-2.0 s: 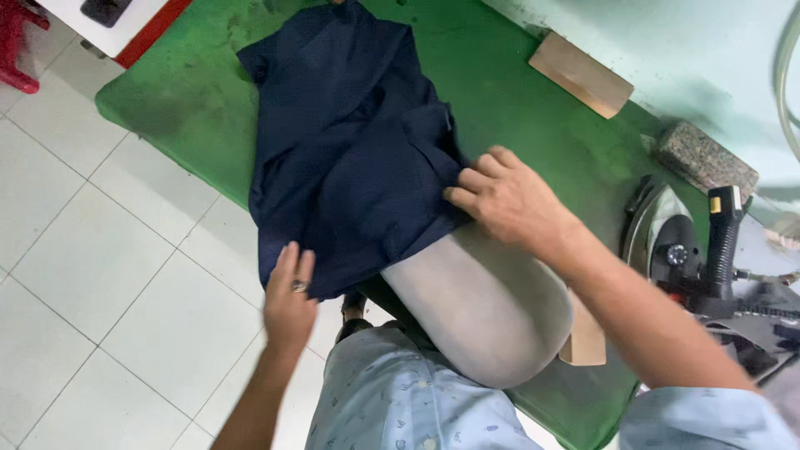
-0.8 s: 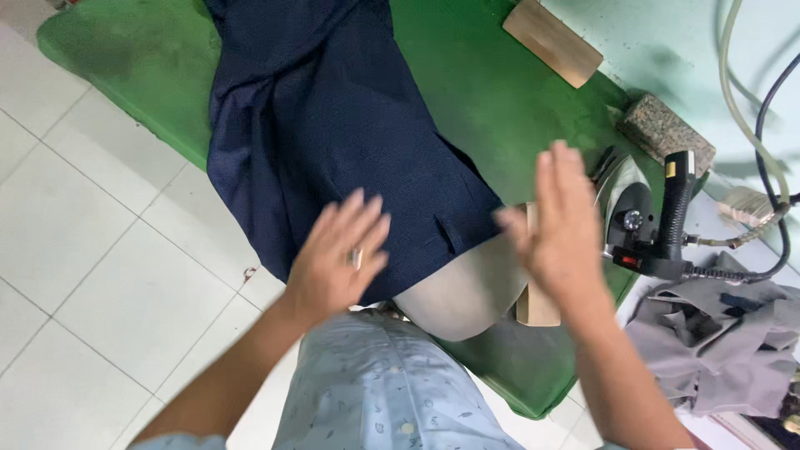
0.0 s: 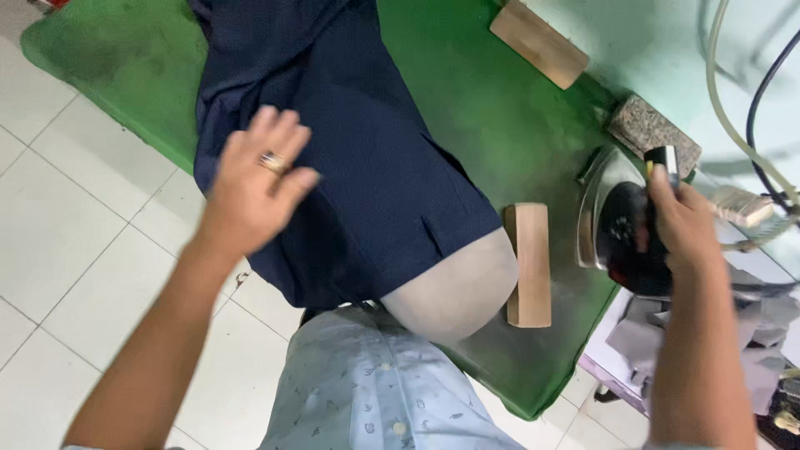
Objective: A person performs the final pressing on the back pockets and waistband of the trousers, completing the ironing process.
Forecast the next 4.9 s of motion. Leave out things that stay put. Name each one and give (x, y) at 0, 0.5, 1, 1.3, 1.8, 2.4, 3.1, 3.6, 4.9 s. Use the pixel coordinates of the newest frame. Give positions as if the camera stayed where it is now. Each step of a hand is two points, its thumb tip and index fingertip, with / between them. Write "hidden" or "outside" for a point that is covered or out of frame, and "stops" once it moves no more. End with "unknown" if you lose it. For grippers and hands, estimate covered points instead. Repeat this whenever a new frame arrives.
navy blue trousers: (331, 156) (331, 156) (306, 143) (323, 143) (323, 143) (323, 143) (323, 143) (332, 144) (279, 100)
steam iron with black handle: (629, 228) (405, 181) (332, 128) (413, 224) (471, 255) (506, 259) (549, 243) (620, 205) (604, 190)
left hand: (317, 178)/(308, 134) (361, 106)/(369, 87) (309, 94)/(307, 101) (333, 173)/(321, 121) (445, 413)/(443, 399) (386, 209)/(374, 153) (333, 218)/(329, 185) (268, 137)/(265, 174) (266, 285)/(288, 255)
right hand: (650, 175)/(647, 220) (415, 196)/(468, 216) (372, 141)/(431, 173) (443, 223)/(482, 241) (487, 267)/(522, 284) (512, 267)/(549, 282) (546, 230)/(572, 244) (646, 168)/(641, 207) (464, 136)/(461, 125)

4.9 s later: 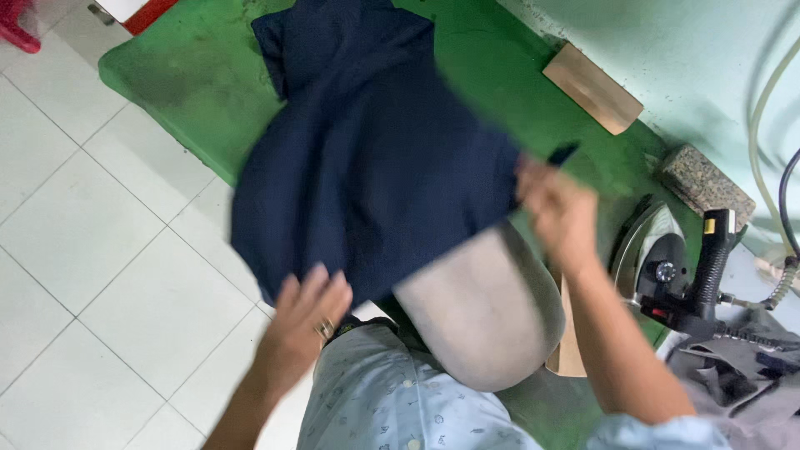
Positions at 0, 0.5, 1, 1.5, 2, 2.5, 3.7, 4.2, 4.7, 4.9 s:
navy blue trousers: (369, 162) (378, 183) (381, 182) (381, 182) (381, 182) (381, 182) hidden (81, 9) outside (318, 90)
steam iron with black handle: (669, 266) (669, 266) (668, 269) (489, 254) (405, 202) (570, 304) (672, 276) stops
left hand: (317, 318)/(342, 291) (410, 343)/(434, 306) (468, 279)/(470, 219) (393, 151)/(401, 135) (303, 105)/(312, 102) (425, 267)/(436, 219) unknown
right hand: (526, 193)/(522, 179) (482, 281)/(476, 238) (677, 233)/(688, 261) (454, 216)/(493, 229) (345, 180)/(393, 177) (556, 283)/(577, 284) (478, 175)/(505, 150) (304, 158)/(316, 146) unknown

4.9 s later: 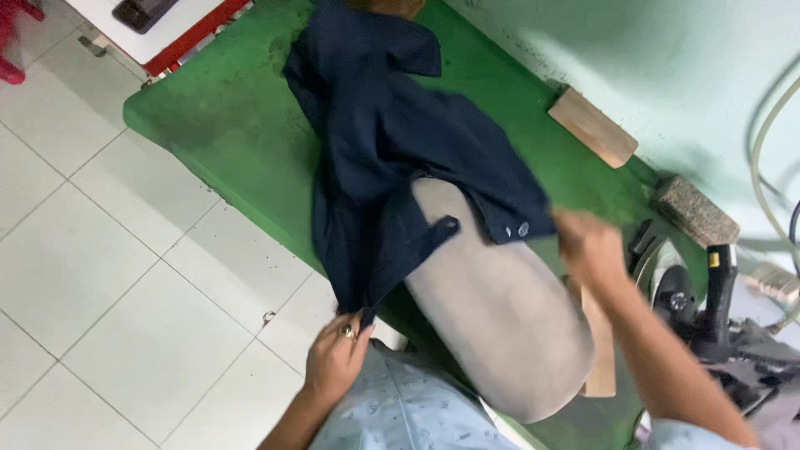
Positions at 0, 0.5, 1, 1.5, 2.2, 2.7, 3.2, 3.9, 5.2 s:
navy blue trousers: (394, 150) (448, 202) (457, 245) (439, 244) (444, 239) (437, 238) (427, 257) (464, 250) (450, 251)
grey padded pressing ham: (494, 300) (494, 300) (494, 300) (494, 300) (494, 300) (580, 354) (617, 301) (635, 307) (652, 292)
left hand: (367, 329)/(360, 311) (422, 317)/(420, 313) (489, 386)/(500, 366) (431, 224)/(436, 202) (439, 221)/(443, 204) (360, 190)/(340, 169) (340, 269)/(334, 297) (437, 215)/(420, 215) (360, 253)/(348, 275)
right hand: (567, 235)/(549, 211) (569, 256)/(540, 241) (531, 359)/(517, 355) (453, 241)/(448, 238) (508, 309)/(510, 311) (466, 356)/(502, 301) (553, 340)/(583, 334) (640, 289)/(648, 302) (597, 293)/(624, 267)

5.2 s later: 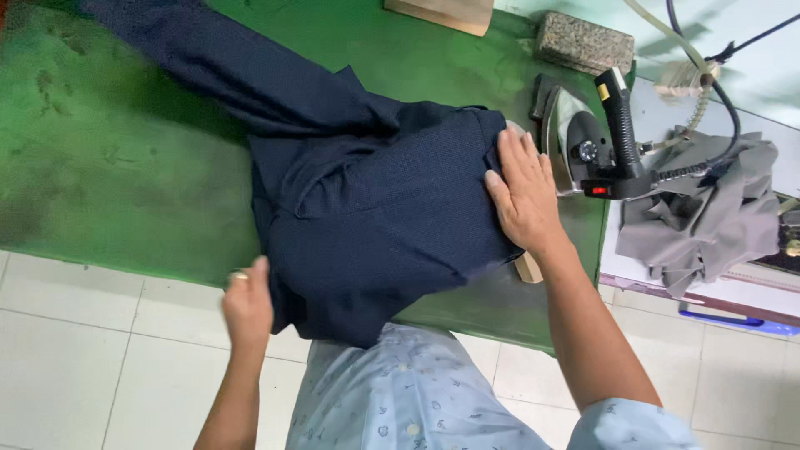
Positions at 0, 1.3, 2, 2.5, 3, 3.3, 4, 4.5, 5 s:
navy blue trousers: (362, 200) (344, 188) (341, 182) (341, 182) (341, 182) (341, 182) (324, 180) (350, 190) (359, 197)
steam iron with black handle: (591, 148) (591, 148) (588, 150) (474, 222) (352, 235) (286, 245) (385, 233) (558, 192) (603, 140)
left hand: (245, 261)/(250, 285) (486, 198)/(480, 189) (407, 252)/(403, 220) (379, 251)/(332, 186) (213, 267)/(205, 249) (151, 242)/(172, 228) (255, 173)/(253, 171) (343, 234)/(294, 184) (263, 210)/(233, 189)
right hand: (490, 182)/(507, 141) (507, 191)/(516, 184) (594, 113)/(609, 132) (463, 231)/(507, 213) (290, 252)/(348, 220) (194, 250)/(255, 215) (347, 234)/(393, 210) (547, 141)/(586, 172) (610, 89)/(622, 136)

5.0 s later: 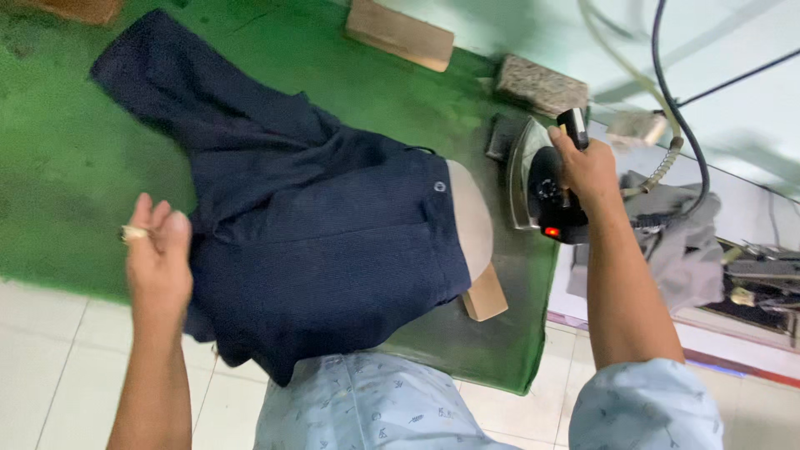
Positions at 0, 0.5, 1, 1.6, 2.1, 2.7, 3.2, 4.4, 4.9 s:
navy blue trousers: (300, 225) (291, 244) (313, 242) (320, 251) (310, 249) stops
steam iron with black handle: (548, 185) (535, 177) (535, 177) (535, 177) (538, 187) (329, 304) (276, 295) (443, 227) (564, 252)
left hand: (189, 235)/(160, 211) (124, 366)/(134, 373) (184, 244)/(190, 257) (277, 270)/(252, 224) (301, 307)/(271, 252) (250, 250)/(260, 220) (141, 258)/(172, 248) (289, 291)/(278, 234) (283, 286)/(271, 234)
right hand: (554, 137)/(565, 183) (503, 188)/(517, 179) (491, 222)/(500, 234) (396, 192)/(422, 153) (540, 151)/(556, 161) (304, 339)/(363, 304) (238, 291)/(312, 272) (428, 164)/(473, 200) (561, 190)/(590, 234)

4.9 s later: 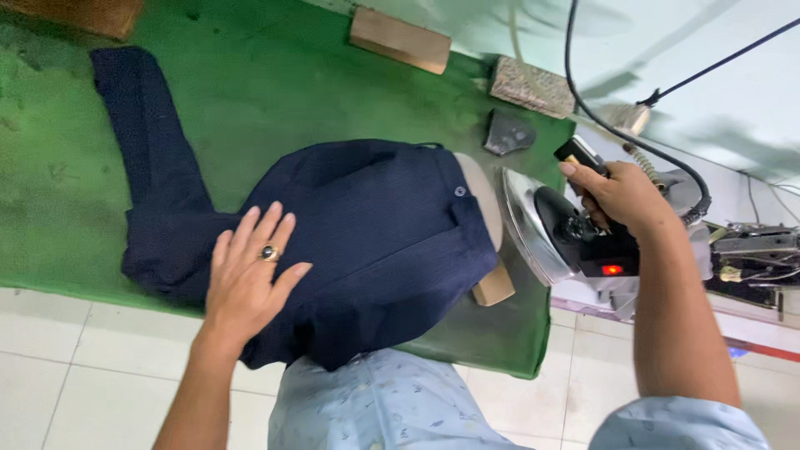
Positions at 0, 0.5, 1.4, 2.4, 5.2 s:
navy blue trousers: (331, 244) (331, 244) (331, 244) (120, 208) (322, 214)
steam iron with black handle: (569, 225) (536, 166) (523, 158) (523, 158) hidden
grey padded pressing ham: (482, 200) (482, 200) (482, 200) (380, 172) hidden
left hand: (306, 272)/(293, 223) (299, 250)/(285, 211) (263, 245)/(246, 215) (222, 292)/(187, 262) unknown
right hand: (561, 170)/(590, 208) (541, 121)/(550, 152) (514, 189)/(563, 157) (484, 209)/(475, 207) (528, 149)/(576, 129)

